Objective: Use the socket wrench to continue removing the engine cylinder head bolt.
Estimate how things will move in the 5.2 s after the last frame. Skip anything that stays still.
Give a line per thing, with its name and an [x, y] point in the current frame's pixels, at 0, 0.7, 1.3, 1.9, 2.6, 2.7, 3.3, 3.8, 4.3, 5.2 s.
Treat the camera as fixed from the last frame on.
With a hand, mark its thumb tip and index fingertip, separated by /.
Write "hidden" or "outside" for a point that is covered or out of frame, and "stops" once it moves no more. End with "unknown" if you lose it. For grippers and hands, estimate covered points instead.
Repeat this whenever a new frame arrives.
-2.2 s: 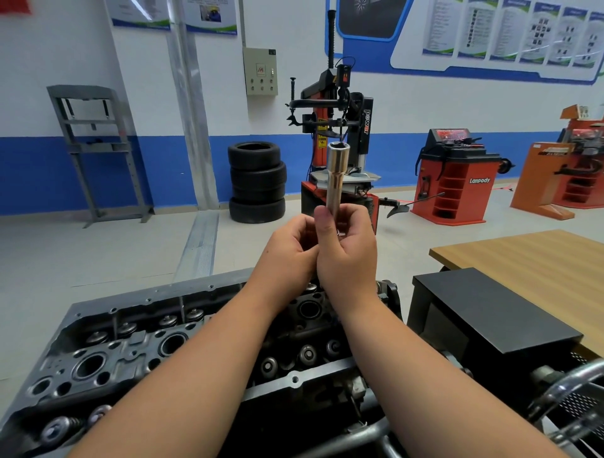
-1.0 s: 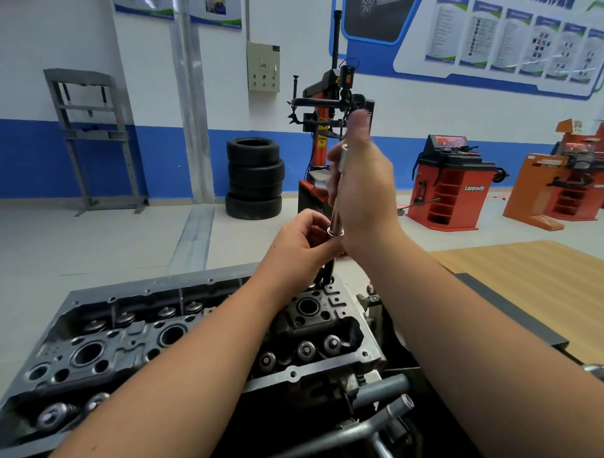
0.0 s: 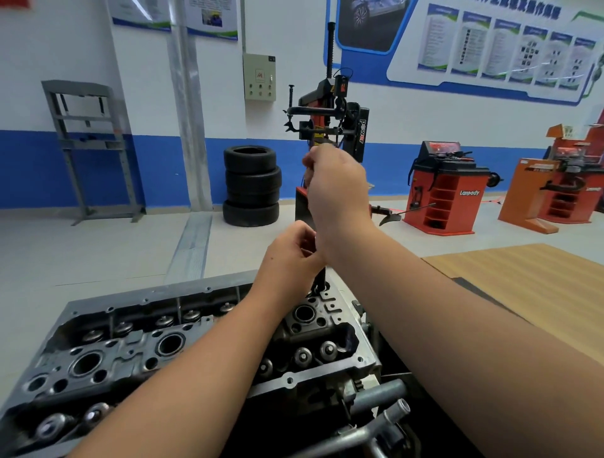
chrome socket wrench extension with bit: [319, 212] [323, 213] [323, 214] [324, 210] [324, 213] [323, 214] [324, 216] [324, 218] [325, 219] [332, 217]
left hand: [330, 248]/[325, 245] [327, 235]/[338, 238] [326, 236]/[334, 247] [333, 234]/[329, 238] [322, 250]/[323, 250] [334, 246]/[331, 244] [337, 244]/[326, 245] [333, 243]/[322, 245] [336, 237]/[329, 240] [338, 239]/[338, 236]
right hand: [314, 156]/[304, 170] [308, 148]/[316, 177] [299, 152]/[311, 177] [318, 153]/[312, 175] [317, 150]/[314, 177] [326, 147]/[318, 182] [323, 160]/[317, 179] [325, 151]/[317, 181] [327, 161]/[313, 173] [326, 149]/[331, 186]

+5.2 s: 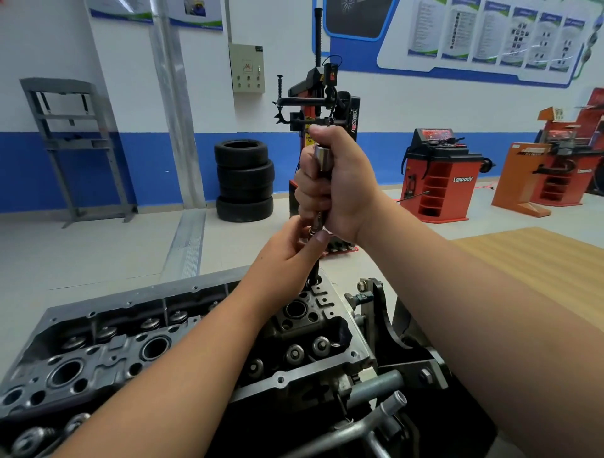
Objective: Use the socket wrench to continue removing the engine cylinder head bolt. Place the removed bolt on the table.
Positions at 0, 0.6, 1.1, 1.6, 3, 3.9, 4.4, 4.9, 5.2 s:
chrome socket wrench extension with bit: [320, 208] [313, 206] [307, 198] [309, 188] hidden hidden hidden hidden [236, 199]
long dark cylinder head bolt: [312, 278] [311, 278] [311, 275] [314, 269] hidden hidden outside outside hidden
left hand: [328, 230]/[328, 228] [320, 230]/[328, 229] [319, 220]/[324, 222] [319, 211]/[325, 212] unknown
right hand: [310, 136]/[317, 175] [344, 128]/[310, 174] [317, 263]/[310, 262] [299, 273]/[319, 279] unknown

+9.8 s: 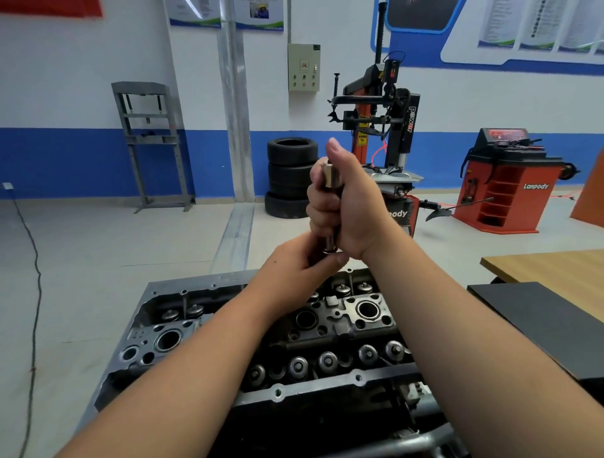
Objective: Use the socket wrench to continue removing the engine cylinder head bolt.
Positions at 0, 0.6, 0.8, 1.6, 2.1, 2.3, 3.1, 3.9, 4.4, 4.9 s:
left hand: [344, 254]/[338, 254] [333, 248]/[338, 254] [335, 248]/[337, 251] [334, 256]/[344, 252] [334, 245]/[345, 243] [333, 248]/[341, 246] [338, 254]/[333, 244] [331, 248]/[343, 254] [330, 251]/[336, 253] [333, 251]/[341, 246]
right hand: [322, 148]/[320, 185] [320, 184]/[320, 195] [322, 181]/[316, 196] [324, 190]/[313, 198] [322, 192]/[325, 200] [323, 194]/[318, 199] [319, 193]/[323, 202] [317, 194]/[317, 200] [317, 198]/[322, 212] [308, 204]/[316, 209]

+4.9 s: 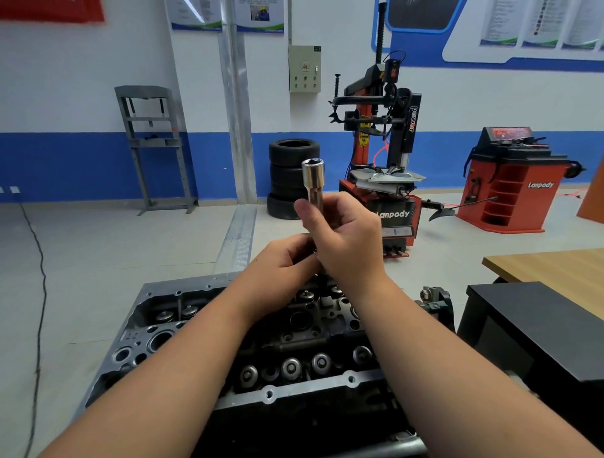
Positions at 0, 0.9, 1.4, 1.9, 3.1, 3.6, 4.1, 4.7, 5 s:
left hand: [327, 251]/[336, 245] [330, 249]/[340, 243] [328, 255]/[333, 243] [329, 258]/[330, 243] [328, 247]/[339, 247] [325, 254]/[323, 243] [324, 255]/[333, 249] [326, 259]/[337, 253] [327, 262]/[325, 250]
right hand: [300, 203]/[309, 208] [309, 198]/[314, 204] [316, 198]/[314, 207] [311, 197]/[317, 207] [314, 195]/[314, 205] [304, 199]/[306, 201] [314, 198]/[304, 206] [314, 197]/[305, 207] [308, 197]/[318, 207]

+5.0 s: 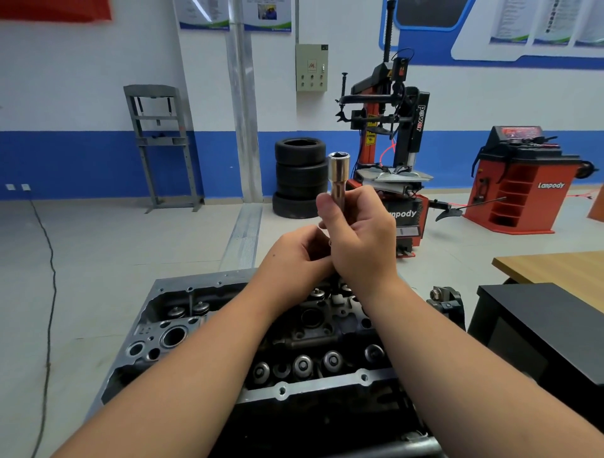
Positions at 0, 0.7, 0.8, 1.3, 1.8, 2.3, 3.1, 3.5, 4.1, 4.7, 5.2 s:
left hand: [338, 260]/[336, 248] [339, 244]/[345, 241] [337, 246]/[343, 243] [338, 244]/[345, 242] [340, 252]/[345, 237] [340, 249]/[341, 236] [340, 251]/[340, 239] [342, 242]/[352, 240] [339, 249]/[334, 241] [347, 246]/[354, 250] [340, 247]/[347, 246]
right hand: [321, 194]/[331, 204] [319, 192]/[340, 199] [324, 192]/[338, 208] [325, 189]/[329, 202] [310, 201]/[320, 202] [320, 196]/[321, 205] [326, 194]/[322, 204] [322, 194]/[330, 193] [326, 193]/[321, 193] [338, 148]/[335, 180] [327, 150]/[344, 175]

